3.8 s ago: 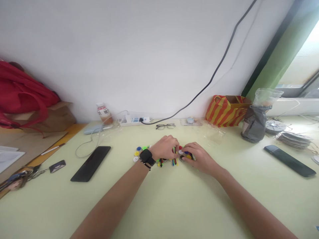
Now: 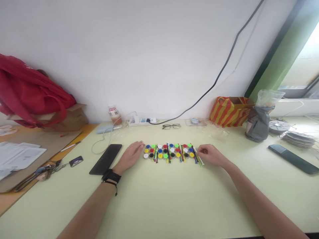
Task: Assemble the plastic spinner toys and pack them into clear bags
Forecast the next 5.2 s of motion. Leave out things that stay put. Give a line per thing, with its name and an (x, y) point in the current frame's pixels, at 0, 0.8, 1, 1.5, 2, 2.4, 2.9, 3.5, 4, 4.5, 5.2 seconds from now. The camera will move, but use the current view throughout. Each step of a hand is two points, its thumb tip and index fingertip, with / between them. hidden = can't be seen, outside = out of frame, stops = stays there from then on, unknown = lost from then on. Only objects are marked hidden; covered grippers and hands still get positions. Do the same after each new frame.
yellow spinner disc: (191, 155) (191, 155) (191, 155) (191, 155) (191, 155) (183, 159) (175, 176) (175, 176) (174, 172) stops
yellow plastic ripcord strip: hidden (197, 154) (200, 149) (204, 140) (194, 152) (186, 156) (173, 165) (176, 172) (174, 171) stops
left hand: (144, 147)/(145, 146) (144, 147)/(146, 146) (144, 147)/(146, 146) (144, 147)/(146, 146) (142, 142)/(145, 141) (165, 166)/(165, 167) (171, 173)/(172, 165) (168, 173)/(167, 176) (175, 175)/(177, 177) stops
right hand: (198, 154)/(200, 157) (199, 152)/(197, 154) (200, 151)/(199, 152) (204, 141)/(206, 140) (193, 154)/(194, 157) (186, 160)/(186, 162) (182, 171)/(169, 168) (183, 172)/(177, 168) (177, 171)/(178, 170) (178, 170)/(178, 174) (181, 170)/(181, 173)

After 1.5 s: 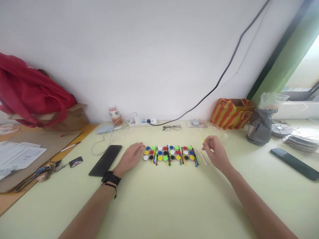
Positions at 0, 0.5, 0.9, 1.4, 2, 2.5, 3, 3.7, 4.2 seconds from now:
yellow spinner disc: (192, 157) (192, 157) (183, 161) (175, 178) (175, 178) (174, 174) stops
yellow plastic ripcord strip: (205, 142) (195, 154) (187, 158) (173, 167) (176, 174) (174, 174) (172, 174) (173, 176) (167, 174)
left hand: (144, 148)/(146, 147) (142, 144)/(145, 142) (165, 169)/(165, 169) (171, 175)/(172, 167) (168, 175)/(167, 178) (175, 178)/(177, 179) (174, 177)/(176, 180) (174, 178)/(176, 180) (170, 173)/(173, 171)
right hand: (205, 143)/(207, 142) (194, 156)/(195, 159) (186, 162)/(186, 164) (182, 173)/(169, 171) (183, 175)/(177, 171) (177, 173)/(178, 172) (178, 173)/(178, 177) (182, 173)/(181, 176) (183, 170)/(179, 156)

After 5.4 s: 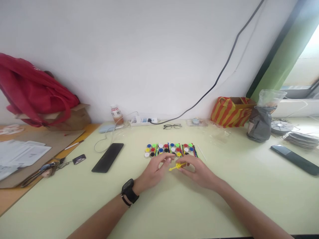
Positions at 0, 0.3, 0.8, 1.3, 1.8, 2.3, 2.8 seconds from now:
yellow spinner disc: (178, 166) (176, 156) (174, 158) (175, 159) (175, 159) (176, 161) (177, 160)
yellow plastic ripcord strip: (174, 167) (172, 158) (175, 161) (176, 161) (176, 165) (175, 162) (177, 162)
left hand: (171, 160)/(177, 158) (176, 155)/(180, 153) (175, 161)/(172, 157) (176, 163)/(174, 158) (175, 162)/(174, 157) (176, 163)/(175, 158) (177, 164)/(177, 161)
right hand: (181, 170)/(177, 166) (178, 159)/(173, 154) (181, 160)/(187, 137) (179, 158)/(184, 165) (181, 159)/(179, 152) (177, 163)/(179, 167) (179, 162)/(183, 169)

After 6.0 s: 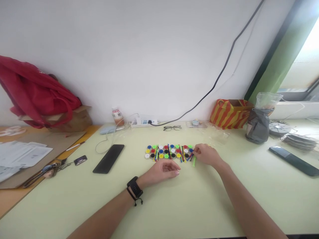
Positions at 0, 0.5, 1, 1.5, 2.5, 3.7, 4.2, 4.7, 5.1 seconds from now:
black spinner disc: (186, 156) (186, 156) (186, 156) (186, 156) (186, 156) hidden (173, 165) (173, 164) (171, 163)
black plastic ripcord strip: (191, 156) (194, 154) (194, 152) (194, 151) (197, 146) (182, 157) (182, 155) (177, 163) (174, 162)
green plastic ripcord strip: (194, 161) (198, 161) (201, 161) (202, 160) (205, 158) stops
blue plastic ripcord strip: (191, 157) (193, 158) (195, 157) (196, 156) (201, 156) (199, 150) stops
red plastic ripcord strip: (190, 155) (195, 154) (196, 152) (196, 145) stops
left hand: (181, 175)/(181, 172) (181, 175)/(181, 172) (181, 175)/(181, 173) (181, 175)/(181, 173) (181, 176)/(181, 173) (179, 170)/(175, 166) (176, 169)/(175, 164) (170, 164)/(175, 161) (174, 167)/(175, 162)
right hand: (197, 154)/(197, 155) (197, 154)/(198, 155) (198, 152)/(199, 154) (199, 149)/(200, 152) (197, 146)/(196, 148) (175, 164)/(180, 168) (182, 153)/(178, 160) (180, 155)/(180, 162) (176, 161)/(174, 164)

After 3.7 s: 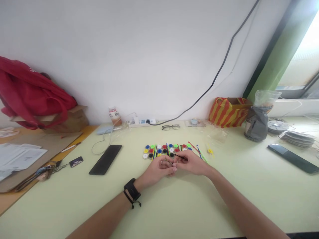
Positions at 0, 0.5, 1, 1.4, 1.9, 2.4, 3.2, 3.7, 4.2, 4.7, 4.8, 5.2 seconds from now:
black plastic ripcord strip: (180, 157) (180, 155) (175, 163) (172, 163) (167, 168) (167, 169) (173, 170) (173, 167) (174, 167) (173, 166) (174, 166) (179, 160)
left hand: (177, 170)/(173, 166) (175, 170)/(173, 164) (169, 164)/(173, 161) (173, 167)/(173, 162) (171, 168)/(173, 163) (171, 169)/(173, 166) (173, 170)/(173, 165) (171, 165)/(169, 160) (171, 166)/(170, 161) (173, 168)/(172, 163) (173, 169)/(172, 164) (171, 166)/(171, 162)
right hand: (173, 165)/(178, 168) (180, 153)/(176, 161) (179, 156)/(179, 162) (175, 162)/(173, 164) (174, 164)/(174, 167) (174, 165)/(174, 164) (177, 159)/(175, 157) (180, 157)/(179, 165) (173, 164)/(175, 166) (174, 167)/(175, 167) (174, 168)/(175, 167) (178, 160)/(172, 159)

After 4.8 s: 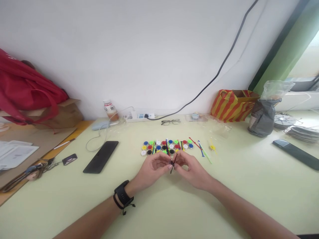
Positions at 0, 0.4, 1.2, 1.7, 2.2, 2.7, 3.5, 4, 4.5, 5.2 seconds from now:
black spinner disc: (172, 163) (171, 161) (170, 160) (170, 163) (171, 165) (173, 162) (172, 162) (171, 161) (171, 160) (200, 137)
black plastic ripcord strip: (173, 164) (179, 157) (168, 163) (165, 167) (172, 165) (174, 167) (173, 163) (173, 162) (172, 164) (200, 135)
right hand: (174, 166)/(175, 165) (178, 157)/(172, 156) (176, 163)/(172, 156) (176, 164)/(173, 161) (176, 163)/(174, 159) (180, 156)/(176, 151) (174, 161)/(178, 166) (181, 160)/(175, 156) (175, 161)/(177, 166) (201, 137)/(202, 142)

